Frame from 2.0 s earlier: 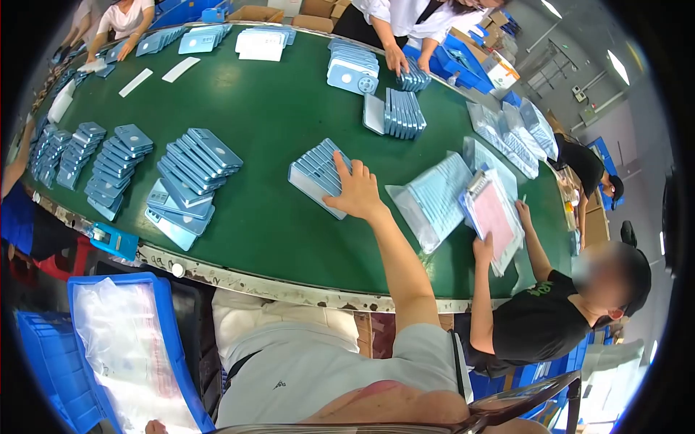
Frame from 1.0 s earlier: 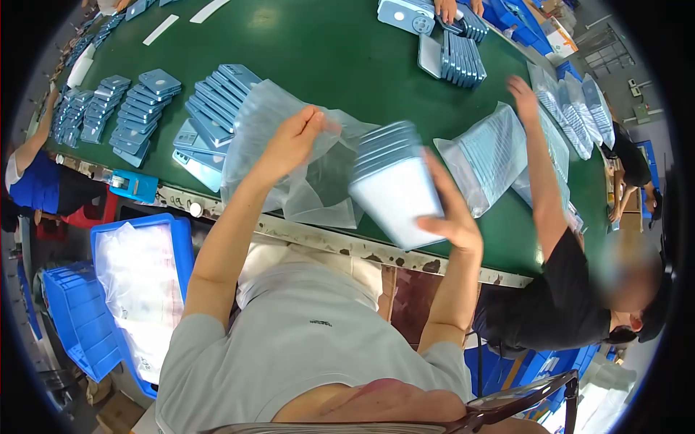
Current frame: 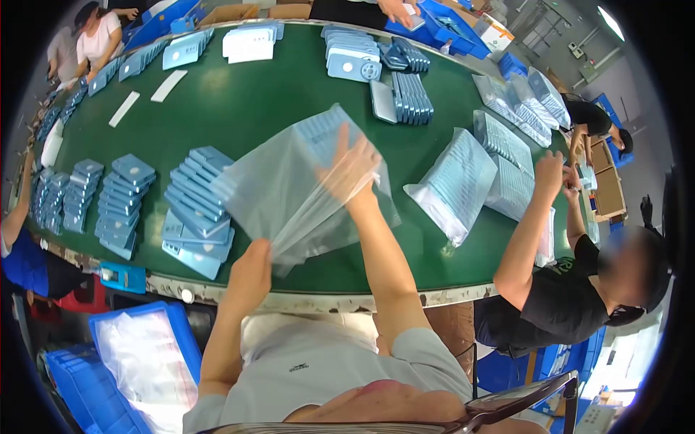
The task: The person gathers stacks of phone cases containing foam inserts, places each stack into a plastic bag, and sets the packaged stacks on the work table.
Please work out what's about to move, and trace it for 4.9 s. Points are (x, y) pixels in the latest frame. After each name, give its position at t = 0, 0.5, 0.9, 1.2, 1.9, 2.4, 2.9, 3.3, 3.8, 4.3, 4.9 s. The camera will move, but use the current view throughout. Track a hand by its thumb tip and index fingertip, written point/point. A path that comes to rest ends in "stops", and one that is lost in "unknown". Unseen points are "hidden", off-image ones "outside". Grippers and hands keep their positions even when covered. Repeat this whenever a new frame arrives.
stack of blue phone cases: (329, 141) (324, 134) (346, 133) (350, 137) (260, 110) stops
clear plastic bag: (299, 190) (321, 170) (337, 156) (338, 159) (281, 123) stops
stack of blue phone cases: (199, 209) (199, 209) (199, 209) (199, 209) (199, 209) (205, 192) (203, 183) (200, 206) (200, 211) (197, 211) (207, 228)
single blue phone case: hidden hidden hidden hidden hidden hidden hidden hidden (213, 194) (239, 183) (229, 207)
left hand: (267, 262)/(267, 247) (320, 173)/(301, 146) (328, 166)/(319, 148) (337, 189)/(327, 157) (190, 271)/(172, 256) (191, 198)/(173, 197) (204, 216)/(174, 194) (192, 215)/(177, 215) (195, 223)/(166, 218) (226, 216)/(219, 193) (210, 170)/(218, 173)
right hand: (319, 165)/(350, 122) (322, 173)/(326, 141) (341, 163)/(351, 141) (366, 163)/(394, 135) (215, 158)/(219, 132) (196, 193)/(214, 173) (212, 211)/(225, 165) (203, 215)/(221, 185) (211, 206)/(219, 183) (256, 179)/(255, 163) (242, 215)/(217, 189)

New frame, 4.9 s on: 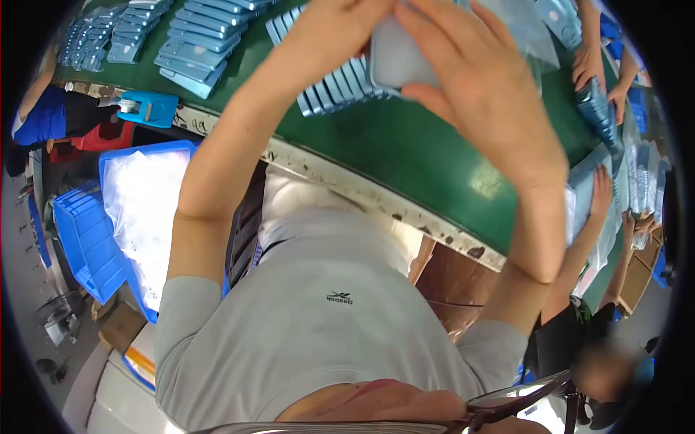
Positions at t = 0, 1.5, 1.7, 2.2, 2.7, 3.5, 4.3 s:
stack of blue phone cases: (331, 71) (365, 49) (366, 39) (365, 77) (389, 65) (390, 70) (397, 77)
clear plastic bag: hidden hidden hidden hidden (110, 242) (95, 244) (84, 210)
single blue phone case: (404, 56) (415, 40) hidden hidden hidden hidden hidden
left hand: outside/(394, 3) (348, 67)/(325, 42) (355, 76)/(317, 35) (353, 73)/(350, 79) (196, 203)/(181, 181) (108, 237)/(107, 236) (99, 216)/(96, 206)
right hand: (428, 81)/(413, 20) (378, 73)/(410, 46) (367, 80)/(408, 43) (349, 113)/(397, 48) (379, 102)/(393, 20) (383, 105)/(388, 25) (389, 117)/(406, 31)

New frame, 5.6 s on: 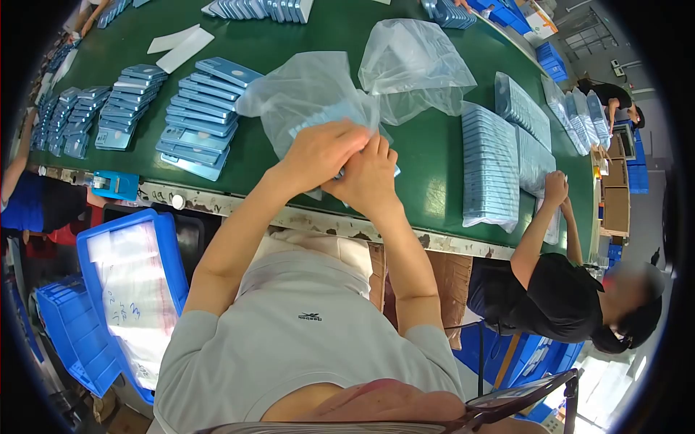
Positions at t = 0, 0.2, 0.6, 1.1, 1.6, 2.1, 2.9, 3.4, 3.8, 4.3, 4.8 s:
stack of blue phone cases: (337, 146) (339, 132) (300, 144) (291, 135) (374, 162) (334, 164) (339, 161) (453, 239) (335, 164) (356, 178) (370, 170)
clear plastic bag: (309, 100) (305, 92) (279, 86) (262, 101) (144, 165) (100, 321) (91, 313) stops
clear plastic bag: hidden hidden hidden hidden hidden hidden (92, 373) (295, 110) (265, 112) (321, 139) (329, 121)
left hand: (354, 149)/(362, 139) (320, 154)/(320, 133) (237, 150)/(233, 126) (286, 162)/(287, 156) (103, 247)/(96, 241) (119, 350)/(114, 342) (78, 332)/(88, 326) (335, 163)/(324, 167) (260, 93)/(264, 105) (326, 118)/(338, 121) (311, 69)/(315, 79)
right hand: (330, 177)/(346, 136) (322, 163)/(344, 110) (313, 175)/(318, 109) (297, 156)/(315, 98) (413, 199)/(399, 134) (340, 176)/(337, 121) (352, 181)/(350, 123) (452, 288)/(490, 213) (348, 212)/(364, 130) (359, 221)/(375, 159) (359, 205)/(388, 146)

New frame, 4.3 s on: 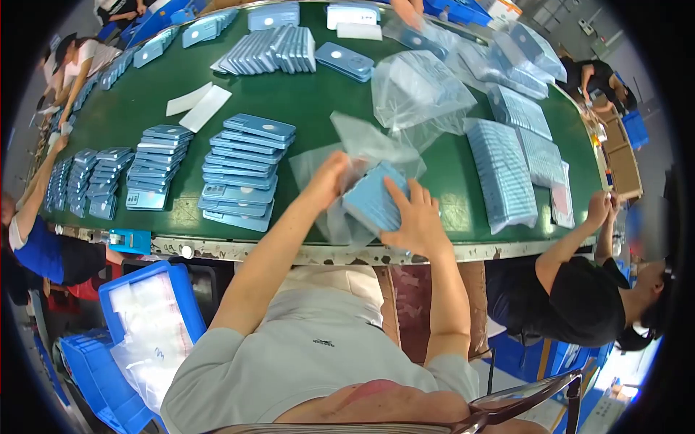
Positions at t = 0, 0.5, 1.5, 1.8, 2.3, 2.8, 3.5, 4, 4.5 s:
stack of blue phone cases: (380, 199) (387, 190) (380, 154) (392, 161) (406, 164) stops
stack of blue phone cases: (247, 170) (247, 170) (247, 170) (247, 170) (247, 170) (255, 140) (241, 152) (242, 155) (265, 154)
clear plastic bag: (347, 174) (349, 158) (340, 192) (370, 184) (381, 188) stops
left hand: (345, 156)/(355, 157) (327, 119)/(331, 127) (299, 209)/(298, 179) (366, 188)/(355, 157) (226, 239)/(224, 229) (231, 146)/(227, 146) (215, 160)/(206, 155) (215, 195)/(208, 164) (233, 199)/(221, 187)
right hand: (388, 233)/(391, 181) (386, 220)/(399, 169) (358, 171)/(390, 136) (392, 225)/(396, 212) (265, 146)/(273, 109) (250, 135)/(276, 116) (229, 160)/(256, 133) (242, 132)/(258, 133) (256, 180)/(285, 119)

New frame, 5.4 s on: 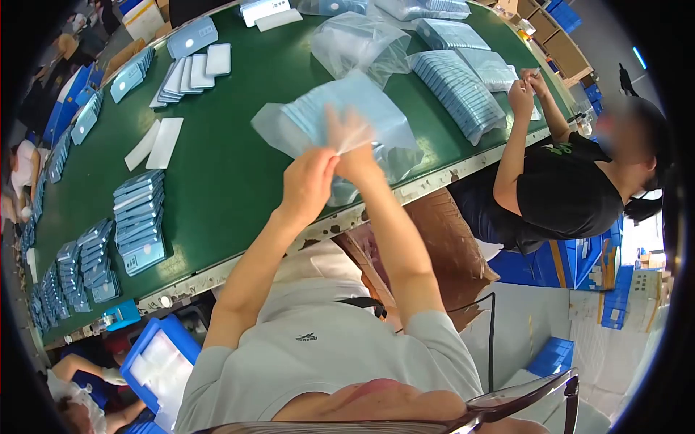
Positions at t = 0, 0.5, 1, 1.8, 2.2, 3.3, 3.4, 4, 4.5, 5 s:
stack of blue phone cases: (356, 41) (356, 41) (356, 41) (356, 41) (356, 41) (370, 27) (320, 25) (109, 138) (112, 152) (112, 152)
clear plastic bag: (359, 48) (359, 48) (359, 48) (359, 48) (359, 48) (376, 29) (314, 14) (99, 147) (92, 163) (92, 163)
stack of blue phone cases: (375, 109) (347, 106) (209, 111) stops
stack of blue phone cases: (320, 114) (294, 131) (213, 148) stops
clear plastic bag: (339, 130) (327, 139) (252, 148) (258, 152) (250, 145) (256, 151) stops
left hand: (337, 161)/(334, 157) (284, 190)/(284, 163) (199, 221)/(204, 193) (237, 196)/(261, 179) (217, 216)/(217, 213) (249, 63)/(255, 57) (259, 24)/(261, 33) (83, 148)/(83, 143) (84, 112)/(86, 111) (173, 58)/(178, 69)
right hand: (311, 150)/(332, 108) (349, 155)/(380, 134) (313, 176)/(317, 152) (433, 260)/(432, 260) (325, 144)/(319, 144) (375, 17)/(374, 19) outside (72, 150)/(76, 152) (178, 68)/(175, 68) (202, 43)/(227, 39)

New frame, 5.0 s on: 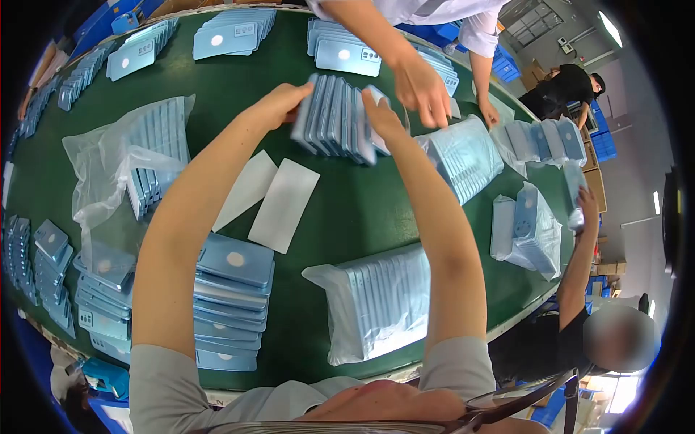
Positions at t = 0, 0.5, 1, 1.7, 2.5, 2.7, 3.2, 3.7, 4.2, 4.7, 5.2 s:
stack of blue phone cases: (155, 152) (155, 152) (155, 152) (155, 152) (155, 152) (155, 152) (155, 152) (155, 152) (155, 152) (177, 121) (164, 104)
clear plastic bag: (125, 163) (125, 163) (125, 163) (125, 163) (125, 163) (125, 163) (125, 163) (125, 194) (98, 191) (152, 147) (145, 148)
stack of blue cases with white foam: (337, 118) (304, 128) (318, 151) (322, 151) (300, 161) (317, 116) (305, 151) (143, 239) (132, 209) (122, 152) (115, 134)
left hand: (318, 85)/(307, 96) (318, 140)/(313, 78) (292, 153)/(282, 148) (313, 163)/(275, 135) (300, 162)/(280, 146) (285, 164)/(277, 120) (276, 185)/(283, 164) (92, 192)/(89, 187) (68, 214)/(70, 208) (116, 201)/(113, 172) (94, 198)/(104, 158)
right hand: (362, 90)/(378, 98) (337, 126)/(346, 113) (327, 146)/(329, 148) (319, 166)/(347, 142) (306, 159)/(323, 145) (378, 115)/(346, 110) (291, 184)/(325, 125) (153, 246)/(169, 186) (93, 218)/(113, 179) (135, 187)/(133, 137) (196, 187)/(192, 175)

